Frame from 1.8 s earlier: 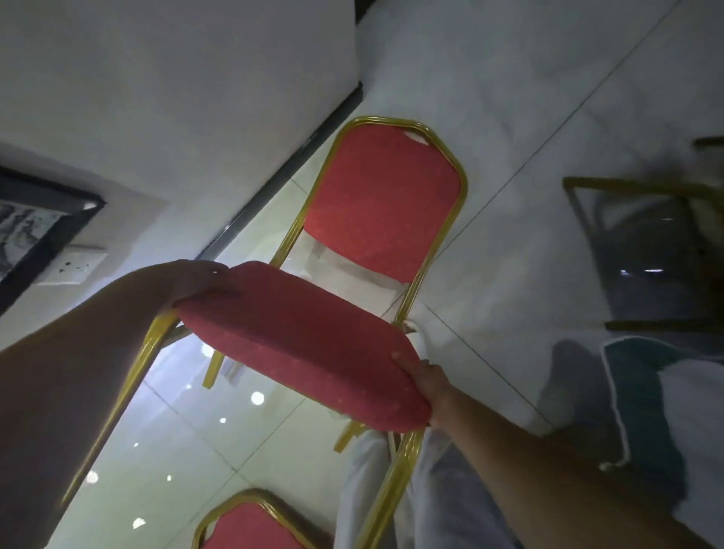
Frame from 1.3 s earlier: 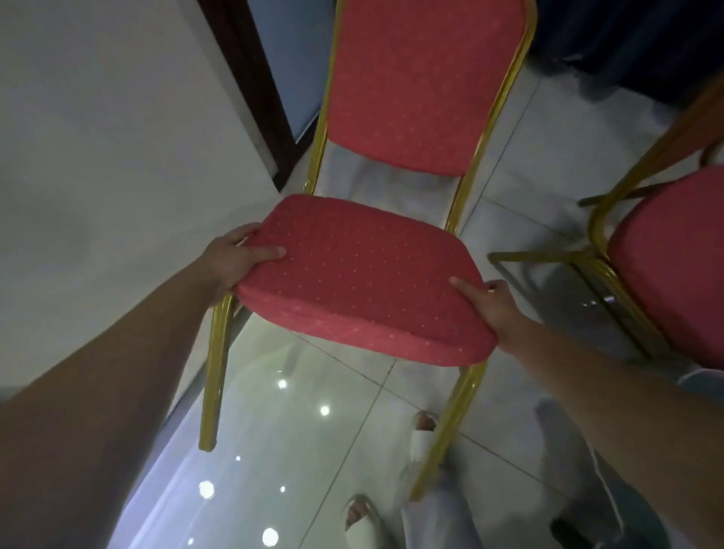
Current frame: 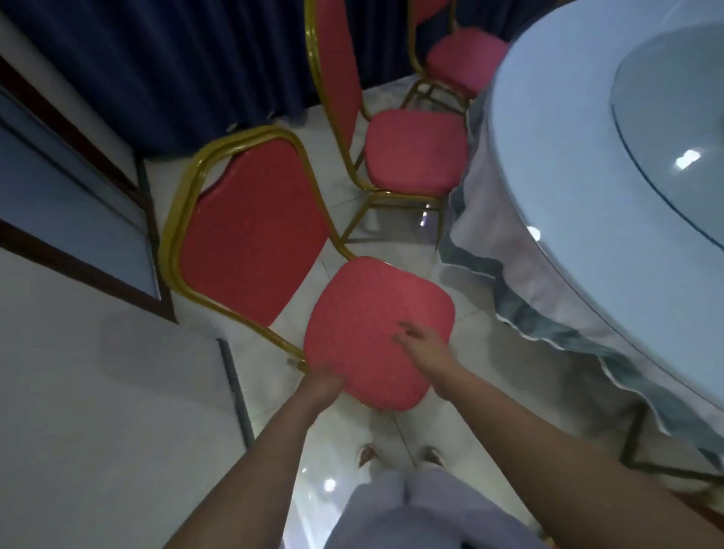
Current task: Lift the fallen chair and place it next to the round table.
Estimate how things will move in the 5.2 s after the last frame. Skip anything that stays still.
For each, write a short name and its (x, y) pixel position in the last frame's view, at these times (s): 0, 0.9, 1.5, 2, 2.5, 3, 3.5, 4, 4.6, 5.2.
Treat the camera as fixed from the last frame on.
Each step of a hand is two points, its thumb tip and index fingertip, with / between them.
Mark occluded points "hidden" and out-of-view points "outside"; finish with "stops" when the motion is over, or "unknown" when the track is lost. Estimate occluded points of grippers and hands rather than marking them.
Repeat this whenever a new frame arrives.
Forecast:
left hand: (351, 373)/(348, 356) (558, 501)/(570, 493) outside outside outside outside outside outside outside outside
right hand: (391, 337)/(396, 322) outside outside outside outside outside outside outside outside outside

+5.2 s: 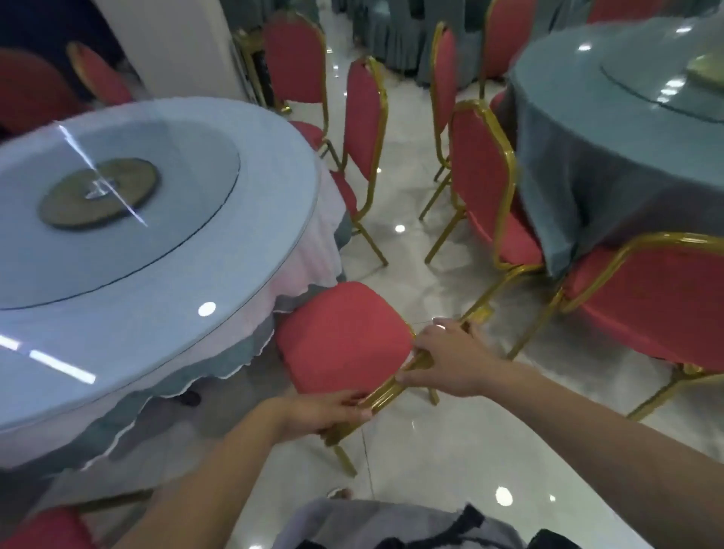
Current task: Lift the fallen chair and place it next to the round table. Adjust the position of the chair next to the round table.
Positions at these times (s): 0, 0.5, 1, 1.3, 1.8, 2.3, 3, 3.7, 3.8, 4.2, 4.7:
red chair with gold frame: (51, 532) (51, 532) (51, 532) (51, 532) (51, 532) (51, 532) (51, 532) (51, 532) (51, 532) outside outside
red chair with gold frame: (368, 351) (391, 354) (373, 317) (354, 301) (367, 307) stops
left hand: (376, 416)/(382, 401) (404, 426)/(399, 426) (383, 374)/(386, 367) (351, 344)/(350, 339) (335, 419)/(290, 390) outside outside unknown
right hand: (396, 376)/(415, 365) (445, 393)/(420, 351) (417, 315)/(396, 292) (408, 277)/(361, 252) (384, 365)/(353, 317) outside/(186, 532) outside unknown

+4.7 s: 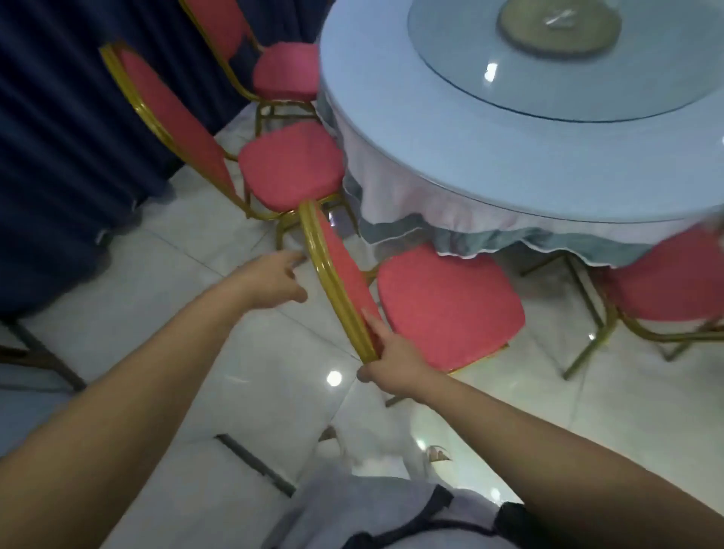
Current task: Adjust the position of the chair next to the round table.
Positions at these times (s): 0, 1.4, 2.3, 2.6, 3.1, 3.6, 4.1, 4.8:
red chair with gold frame: (407, 300) (481, 289) (470, 280) (472, 282) (487, 293) stops
red chair with gold frame: (249, 158) (249, 158) (249, 158) (249, 158) (249, 158) (249, 158) (259, 156) (273, 167)
left hand: (305, 299)/(307, 262) (472, 280)/(483, 286) (446, 268)/(460, 276) (448, 278)/(459, 256) (319, 289)/(301, 225) (181, 233)/(159, 195) (94, 114)/(64, 75) (132, 76)/(148, 58)
right hand: (358, 377)/(361, 305) (608, 326)/(636, 328) (574, 314)/(598, 320) (575, 317)/(593, 309) (352, 288)/(370, 232) (231, 223)/(252, 191) (129, 113)/(154, 90) (127, 100)/(138, 100)

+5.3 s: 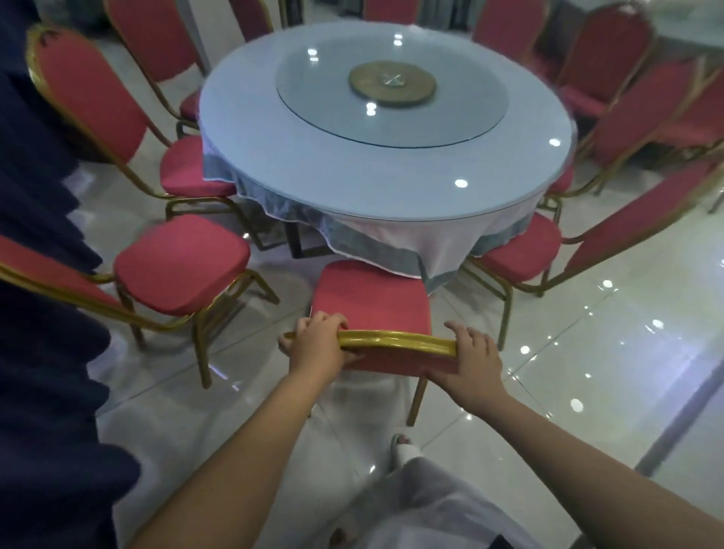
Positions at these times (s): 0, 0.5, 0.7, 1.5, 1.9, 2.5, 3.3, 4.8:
red chair with gold frame: (371, 323) (369, 295) (366, 295) (389, 292) stops
red chair with gold frame: (141, 277) (141, 277) (141, 277) (141, 277) (141, 277) (125, 252) (176, 235) (175, 207)
left hand: (362, 352)/(350, 324) (345, 280)/(339, 261) (335, 274)/(329, 257) (64, 309)/(44, 252) outside outside (27, 185)/(23, 185) (22, 25)/(44, 12)
right hand: (421, 369)/(447, 326) (410, 288)/(421, 292) (398, 284)/(412, 289) (149, 310)/(167, 265) outside/(30, 245) (2, 262)/outside (48, 219)/(63, 222) (22, 55)/(40, 54)

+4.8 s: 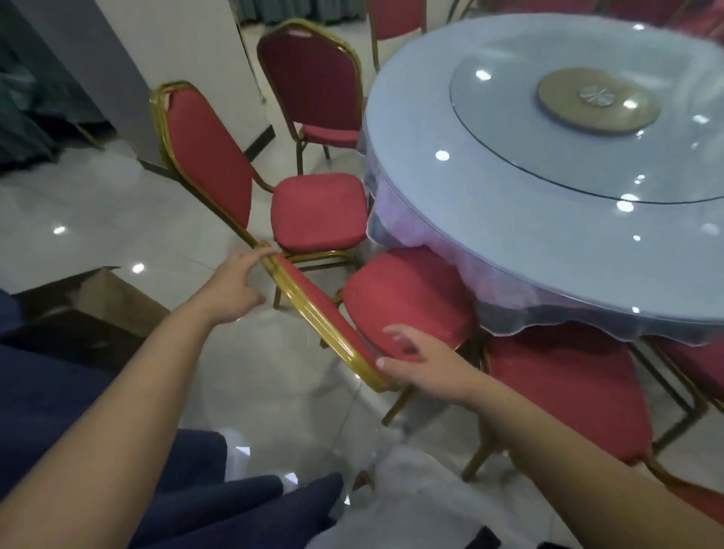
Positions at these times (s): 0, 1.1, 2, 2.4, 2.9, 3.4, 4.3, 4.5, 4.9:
red chair with gold frame: (379, 311) (375, 309) (364, 305) (356, 299) stops
red chair with gold frame: (269, 195) (269, 195) (269, 195) (269, 195) (269, 195) (272, 186) (288, 194) (278, 199) (284, 198)
left hand: (261, 297)/(278, 250) (247, 260)/(254, 267) (242, 254)/(256, 265) (218, 219)/(243, 196) (131, 110)/(140, 91) (143, 96)/(154, 71) (185, 91)/(189, 97) (166, 97)/(174, 102) (181, 89)/(186, 95)
right hand: (380, 364)/(380, 336) (305, 335)/(316, 333) (262, 326)/(288, 316) (225, 204)/(262, 198) (144, 132)/(185, 129) (148, 111)/(174, 99) (155, 98)/(183, 117) (144, 114)/(162, 132) (164, 114)/(171, 122)

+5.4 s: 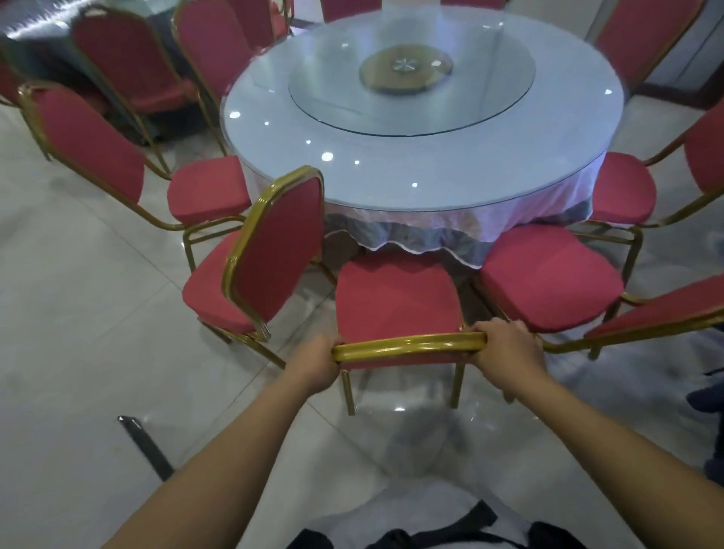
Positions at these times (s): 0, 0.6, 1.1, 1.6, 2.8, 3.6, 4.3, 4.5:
red chair with gold frame: (402, 319) (403, 324) (412, 331) stops
red chair with gold frame: (255, 266) (255, 266) (255, 266) (229, 269) (189, 247) (138, 235) (105, 223) (76, 203)
left hand: (333, 361)/(354, 355) (326, 370)/(352, 345) (250, 259)/(220, 220) (206, 282)/(220, 250) (72, 240)/(94, 234) (54, 230)/(82, 235) (42, 233)/(73, 228) (16, 193)/(55, 191)
right hand: (460, 349)/(468, 344) (436, 366)/(450, 359) (288, 296)/(307, 275) (233, 299)/(255, 277) (142, 278)/(141, 271) (107, 290)/(104, 277) (39, 270)/(83, 261) (59, 206)/(102, 207)

